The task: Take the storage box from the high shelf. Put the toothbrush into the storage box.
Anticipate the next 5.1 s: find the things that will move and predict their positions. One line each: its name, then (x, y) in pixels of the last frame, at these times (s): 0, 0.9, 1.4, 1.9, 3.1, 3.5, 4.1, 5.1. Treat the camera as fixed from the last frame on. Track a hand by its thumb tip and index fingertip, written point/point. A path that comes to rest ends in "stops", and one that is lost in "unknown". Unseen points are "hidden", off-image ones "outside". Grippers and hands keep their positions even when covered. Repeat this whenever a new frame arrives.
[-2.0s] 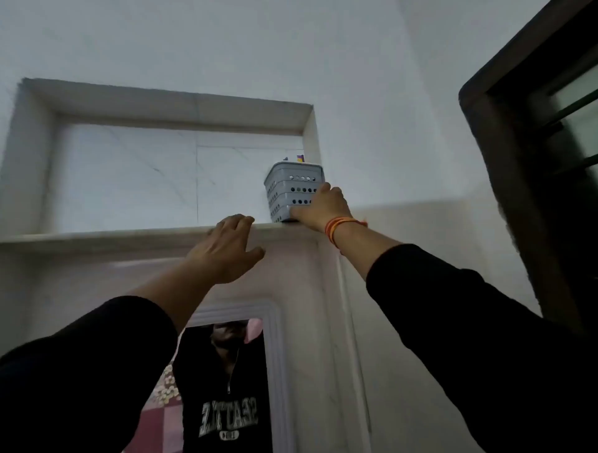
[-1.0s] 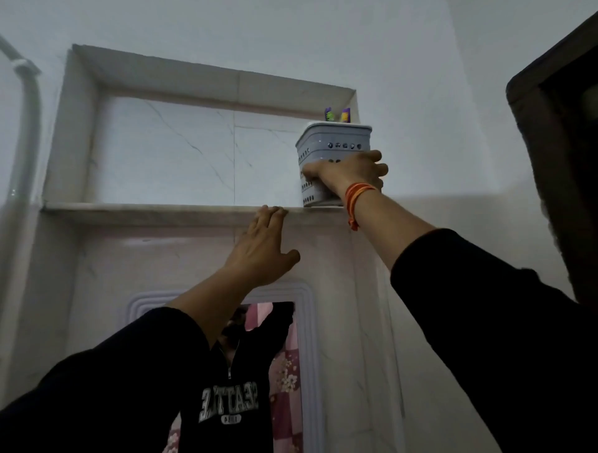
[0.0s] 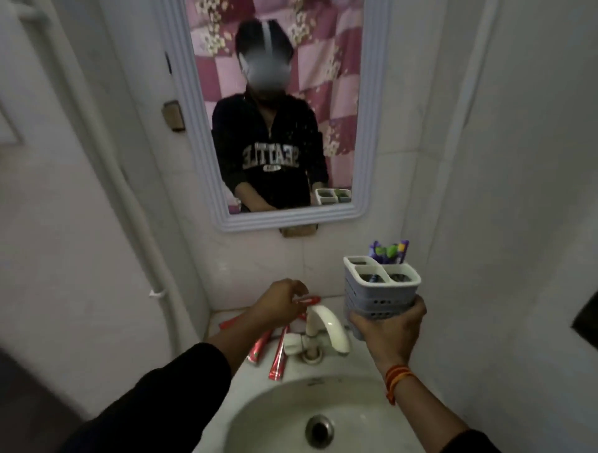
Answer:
gray perforated storage box with toothbrushes: (379, 293) (363, 332) (361, 333) (358, 330) stops
small red tube: (307, 301) (323, 306) (375, 312) (366, 329) hidden hidden hidden hidden
flattened red toothpaste tube: hidden hidden hidden hidden (369, 287) (368, 321) stops
left hand: (305, 309)/(304, 297) (316, 310)/(325, 297) (376, 304)/(369, 297) (356, 272)/(355, 273) (363, 274)/(364, 267) (366, 292)/(366, 294) (297, 320)/(287, 316) (310, 289)/(304, 291)
right hand: (349, 312)/(404, 293) (360, 362)/(376, 324) (363, 358)/(376, 313) (359, 356)/(369, 319) (359, 353)/(371, 312) (359, 355)/(368, 314) (358, 359)/(369, 315) (357, 362)/(365, 316)

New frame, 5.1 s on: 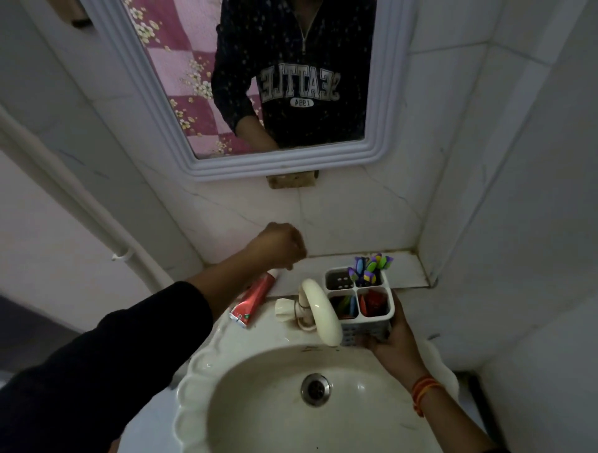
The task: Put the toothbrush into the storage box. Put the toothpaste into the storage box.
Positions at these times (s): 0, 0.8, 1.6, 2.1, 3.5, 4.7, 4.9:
red toothpaste tube with white cap: (253, 298) (276, 281) (347, 302) (353, 314) (351, 318) (345, 312) (345, 312)
small red Closeup toothpaste tube: (234, 299) (234, 299) (234, 299) (234, 299) (234, 299) (264, 274) (298, 241)
left hand: (304, 255)/(298, 256) (281, 288)/(274, 269) (357, 308)/(360, 279) (353, 307)/(356, 282) (346, 300)/(351, 277) (275, 280)/(263, 260) (303, 235)/(299, 226)

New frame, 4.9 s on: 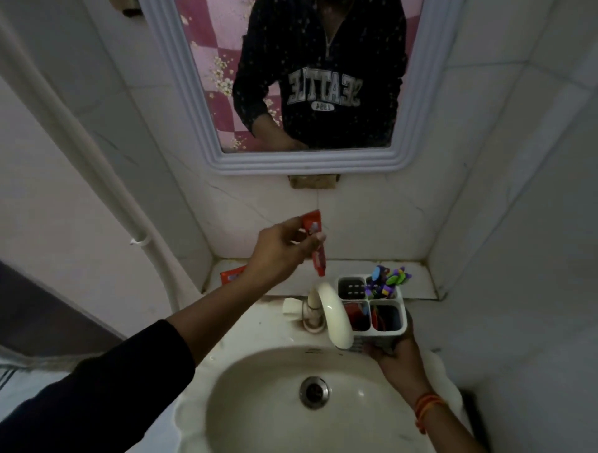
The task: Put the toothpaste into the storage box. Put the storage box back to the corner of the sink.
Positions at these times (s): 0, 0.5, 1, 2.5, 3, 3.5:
gray perforated storage box with toothbrushes: (372, 312) (371, 312) (371, 313) (370, 316) (406, 281) (416, 264)
small red Closeup toothpaste tube: (316, 242) (345, 292) (345, 292) hidden hidden hidden
wide red Closeup toothpaste tube: (234, 275) (234, 275) (265, 267) (360, 274) (424, 226) (424, 226)
left hand: (321, 236)/(317, 227) (312, 253)/(309, 256) (261, 280)/(253, 259) (364, 230)/(350, 254) (406, 197)/(392, 222) (405, 194)/(406, 222)
right hand: (365, 349)/(385, 305) (363, 350)/(386, 303) (359, 351)/(383, 305) (370, 349)/(388, 303) (399, 313)/(422, 278) (416, 292)/(438, 260)

